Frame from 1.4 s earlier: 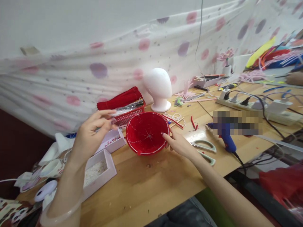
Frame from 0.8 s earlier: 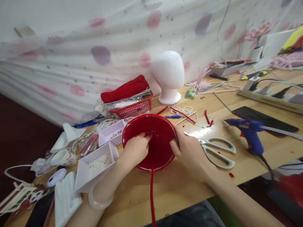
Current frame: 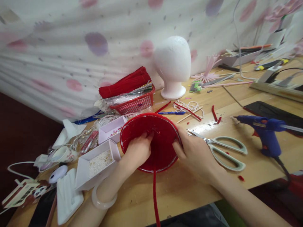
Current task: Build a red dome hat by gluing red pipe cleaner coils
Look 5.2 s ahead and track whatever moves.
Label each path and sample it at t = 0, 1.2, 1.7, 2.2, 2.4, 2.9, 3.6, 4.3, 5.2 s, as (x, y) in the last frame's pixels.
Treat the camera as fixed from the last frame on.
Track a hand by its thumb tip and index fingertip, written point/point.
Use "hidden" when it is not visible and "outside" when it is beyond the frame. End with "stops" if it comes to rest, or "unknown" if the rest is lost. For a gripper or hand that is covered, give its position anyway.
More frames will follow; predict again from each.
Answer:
left hand: (145, 143)/(153, 132) (147, 144)/(153, 132) (148, 146)/(153, 133) (147, 146)/(152, 132) (147, 146)/(153, 132) (148, 140)/(153, 135) (156, 182)/(164, 180) (156, 185)/(163, 189) (154, 185)/(161, 192)

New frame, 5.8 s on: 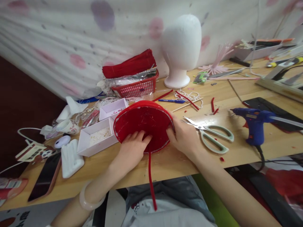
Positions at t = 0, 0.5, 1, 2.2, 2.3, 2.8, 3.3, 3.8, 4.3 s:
red pipe cleaner dome hat: (144, 127) (142, 126) (140, 126) (141, 127) (141, 127) (140, 127) (142, 127) (149, 124) (152, 122)
left hand: (138, 141)/(150, 136) (137, 142)/(147, 138) (137, 143)/(147, 138) (136, 140)/(146, 130) (136, 140)/(146, 131) (137, 141)/(147, 131) (142, 140)/(142, 142) (49, 126)/(46, 139) (57, 132)/(51, 143)
right hand: (170, 126)/(166, 110) (169, 126)/(165, 110) (168, 128)/(162, 111) (168, 129)/(164, 111) (168, 128)/(164, 111) (167, 128)/(162, 112) (169, 127)/(165, 111) (173, 122)/(171, 118) (176, 120)/(174, 114)

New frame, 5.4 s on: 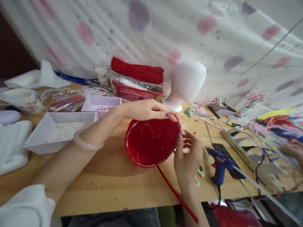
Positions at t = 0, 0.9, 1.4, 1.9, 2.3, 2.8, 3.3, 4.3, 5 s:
left hand: (174, 113)/(178, 119) (186, 113)/(184, 122) (187, 115)/(180, 126) (187, 116)/(178, 128) (187, 117)/(179, 129) (184, 119)/(179, 130) (186, 120)/(178, 131) (187, 119)/(180, 134) (185, 124)/(180, 135)
right hand: (179, 138)/(181, 133) (150, 142)/(149, 147) (150, 143)/(150, 148) (151, 145)/(152, 149) (151, 145)/(152, 150) (147, 147)/(151, 149) (146, 146)/(151, 147) (150, 151)/(153, 158) (150, 151)/(152, 156)

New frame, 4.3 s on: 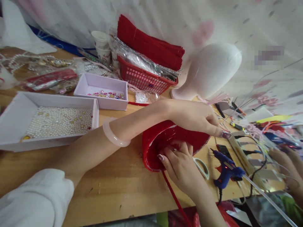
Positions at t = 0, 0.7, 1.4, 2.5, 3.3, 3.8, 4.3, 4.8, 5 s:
red pipe cleaner dome hat: (173, 139) (174, 139) (173, 140) (173, 141) (173, 141) (173, 141) (173, 142) (173, 133) (172, 124)
left hand: (232, 133)/(210, 147) (225, 138)/(209, 148) (227, 143)/(209, 153) (226, 144)/(207, 157) (223, 148)/(211, 155) (221, 148)/(210, 158) (223, 139)/(220, 143) (201, 162)/(191, 153) (200, 162)/(186, 163)
right hand: (161, 154)/(161, 160) (160, 154)/(160, 158) (166, 161)/(162, 165) (167, 160)/(164, 144) (165, 174)/(166, 149) (164, 177)/(164, 150) (178, 176)/(187, 153) (211, 179)/(207, 154) (224, 185)/(222, 156)

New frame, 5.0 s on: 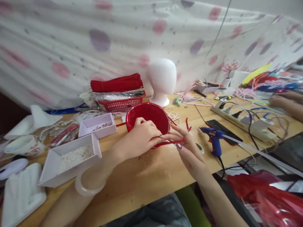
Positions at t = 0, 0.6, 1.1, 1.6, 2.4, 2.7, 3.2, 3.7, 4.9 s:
left hand: (164, 139)/(161, 145) (146, 114)/(149, 123) unknown
right hand: (177, 145)/(172, 128) (180, 141)/(188, 126) (171, 128)/(169, 126) (138, 129)/(138, 130) (141, 86)/(148, 94) (132, 73)/(144, 84) (147, 72)/(150, 65) (120, 109)/(119, 115) (143, 188)/(147, 163)

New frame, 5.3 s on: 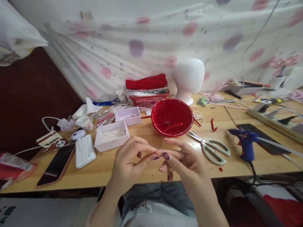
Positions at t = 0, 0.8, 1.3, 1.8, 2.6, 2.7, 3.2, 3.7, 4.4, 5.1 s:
left hand: (155, 153)/(156, 153) (149, 145)/(147, 147) (152, 144)/(154, 142) (151, 148)/(151, 156) (135, 131)/(150, 132) (139, 134)/(154, 134) (142, 136)/(159, 141) (145, 139)/(160, 143) (144, 144)/(145, 139) (146, 143)/(149, 135)
right hand: (166, 153)/(165, 141) (163, 146)/(160, 143) (172, 139)/(160, 147) (179, 139)/(165, 148) (161, 151)/(159, 144) (154, 152)/(155, 144) (162, 150)/(162, 156) (166, 144)/(160, 142) (168, 142)/(168, 149) (203, 145)/(203, 136)

